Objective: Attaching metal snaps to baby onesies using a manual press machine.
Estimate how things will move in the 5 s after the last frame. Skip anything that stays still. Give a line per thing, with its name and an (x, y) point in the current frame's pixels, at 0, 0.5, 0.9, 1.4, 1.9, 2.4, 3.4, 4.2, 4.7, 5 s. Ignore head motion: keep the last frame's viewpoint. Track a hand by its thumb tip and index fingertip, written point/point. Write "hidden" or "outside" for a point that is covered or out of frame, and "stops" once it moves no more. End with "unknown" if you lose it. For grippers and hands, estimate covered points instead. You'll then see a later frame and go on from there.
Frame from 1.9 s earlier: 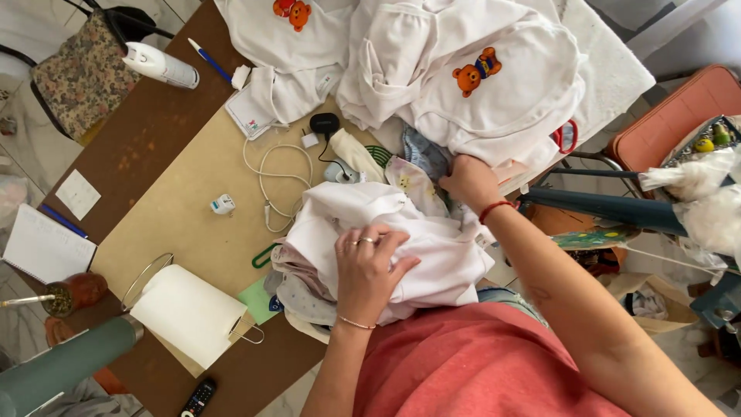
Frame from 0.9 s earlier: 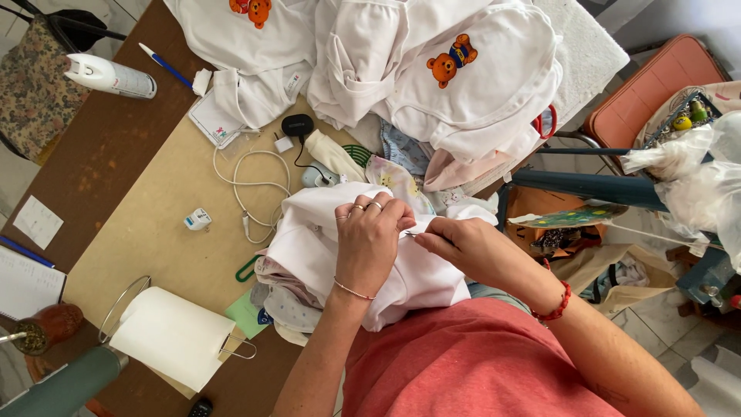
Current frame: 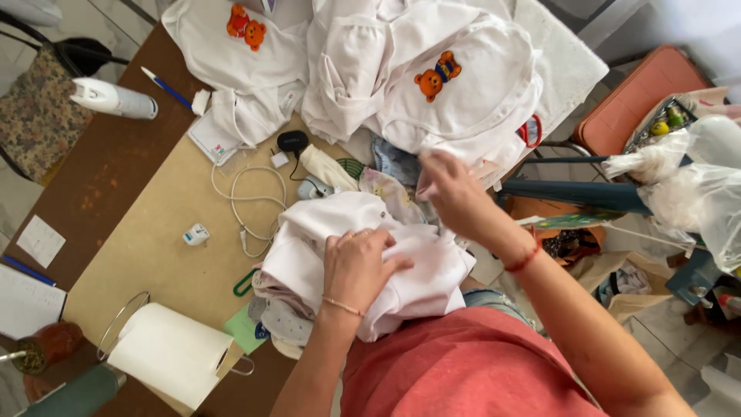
white baby onesie: (423, 276) (586, 397) outside outside outside outside outside outside outside outside
left hand: (414, 249)/(391, 239) outside outside (625, 410)/(593, 399) outside outside outside outside outside outside
right hand: (430, 201)/(417, 166) outside outside outside outside outside outside (720, 318)/(714, 299) outside outside

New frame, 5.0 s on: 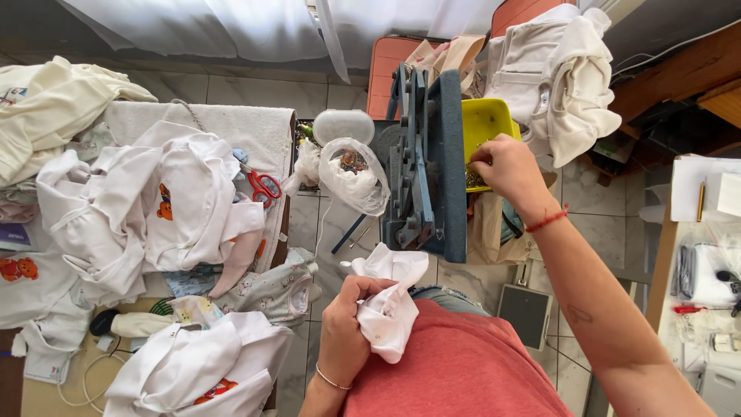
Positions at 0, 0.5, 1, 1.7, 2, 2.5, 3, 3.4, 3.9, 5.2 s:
white baby onesie: (388, 303) (379, 308) (379, 305) (377, 304) (366, 298) (368, 297) (382, 321) (391, 284) (389, 268) (350, 247)
left hand: (385, 306)/(380, 297) (376, 304)/(371, 296) (379, 301)/(367, 294) (376, 300)/(363, 294) (365, 303)/(351, 305) (360, 331)/(363, 320) (388, 290)/(389, 290) (392, 258)/(392, 257) (386, 246)/(387, 244) (376, 244)/(377, 242)
right hand: (473, 165)/(472, 162) (468, 181)/(469, 178) (404, 223)/(406, 223) (402, 234)/(404, 242) (395, 284)/(392, 291) (379, 292)/(379, 295) (398, 287)/(394, 290) (403, 253)/(405, 248) (388, 233)/(395, 238) (402, 236)/(397, 227)

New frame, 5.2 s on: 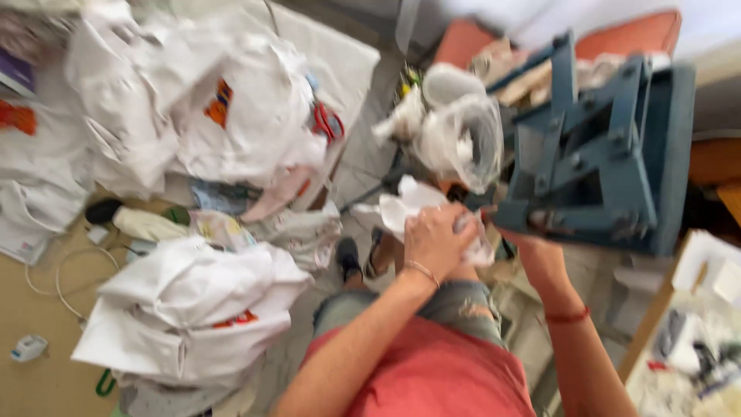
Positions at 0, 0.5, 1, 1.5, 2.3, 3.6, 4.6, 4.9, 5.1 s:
white baby onesie: (431, 214) (438, 220) (448, 219) (471, 283) (440, 335) (465, 284) (466, 276) (459, 271) (464, 268)
left hand: (473, 219)/(466, 218) (473, 220)/(468, 223) (473, 221)/(463, 223) (497, 270)/(498, 260) (439, 300)/(427, 308) (456, 304)/(441, 254) (468, 306)/(471, 295) (474, 295)/(465, 290) (482, 284)/(475, 281)
right hand: (489, 219)/(487, 210) (521, 235)/(520, 232) (537, 255)/(539, 256) (491, 307)/(492, 270) (485, 402)/(469, 400) (513, 211)/(495, 198) (593, 163)/(599, 170) (535, 204)/(532, 205) (508, 213)/(500, 205)

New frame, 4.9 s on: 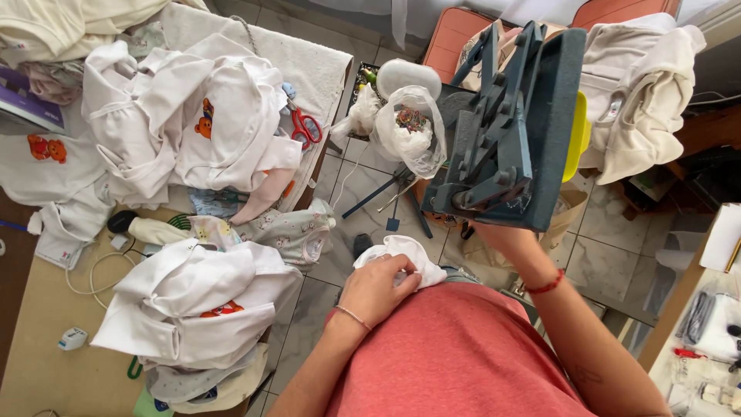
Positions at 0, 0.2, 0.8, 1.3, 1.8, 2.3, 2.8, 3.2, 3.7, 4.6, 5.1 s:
white baby onesie: (405, 258) (406, 255) (408, 249) (420, 252) (424, 261) (423, 262) (432, 244) (436, 234) (433, 232) (418, 227) (390, 210)
left hand: (419, 280)/(413, 277) (422, 269)/(419, 267) (415, 257)/(415, 260) (426, 278)/(423, 275) (425, 290)/(425, 281) (439, 272)/(436, 265) (439, 235)/(440, 230) (440, 218)/(437, 215) (438, 209)/(434, 211) (427, 208)/(427, 209) (427, 208)/(428, 208)
right hand: (492, 187)/(488, 189) (464, 199)/(456, 191) (450, 221)/(457, 226) (429, 281)/(429, 274) (439, 276)/(437, 276) (444, 261)/(440, 267) (456, 229)/(450, 228) (455, 210)/(450, 209) (447, 204)/(447, 211) (453, 210)/(452, 206) (468, 206)/(460, 199)

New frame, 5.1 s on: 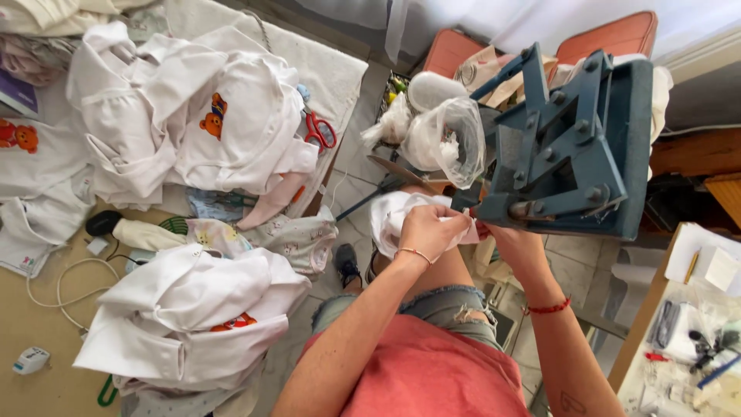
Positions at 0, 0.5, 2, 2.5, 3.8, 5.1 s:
white baby onesie: (417, 220) (410, 227) (411, 225) (461, 271) (500, 288) (468, 287)
left hand: (467, 219)/(463, 219) (470, 218)/(463, 220) (463, 220)/(458, 217) (474, 264)/(467, 253) (512, 310)/(520, 311) (494, 302)/(495, 300)
right hand: (488, 219)/(481, 212) (497, 215)/(484, 206) (488, 222)/(478, 214) (490, 256)/(479, 249) (554, 143)/(567, 156) (537, 163)/(532, 175)

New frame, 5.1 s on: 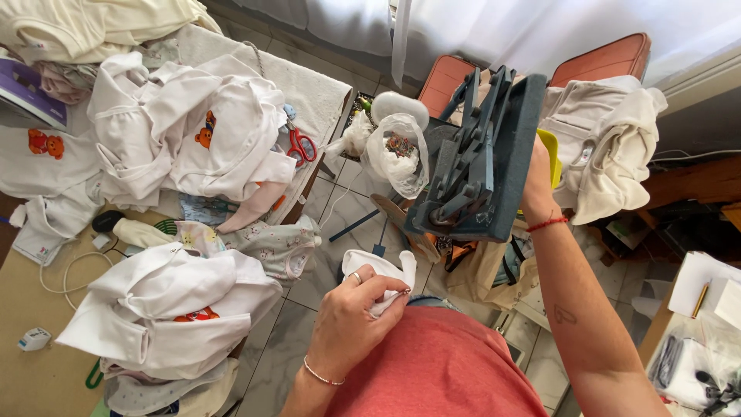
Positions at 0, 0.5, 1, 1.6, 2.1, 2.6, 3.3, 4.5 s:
white baby onesie: (377, 278) (378, 273) (388, 265) (392, 259) (387, 260) (385, 261) (380, 265) (281, 333)
left hand: (402, 294)/(402, 292) (404, 290)/(403, 289) (409, 285)/(411, 283) (415, 283)/(415, 281) (412, 281)/(411, 280) (412, 282)/(410, 281) (407, 282)/(407, 279) (208, 376)/(196, 342)
right hand: (477, 169)/(473, 181) (447, 222)/(444, 240) (440, 234)/(432, 222) (502, 185)/(513, 191) (510, 185)/(520, 190) (509, 189)/(519, 194) (464, 205)/(463, 207) (337, 315)/(326, 300)

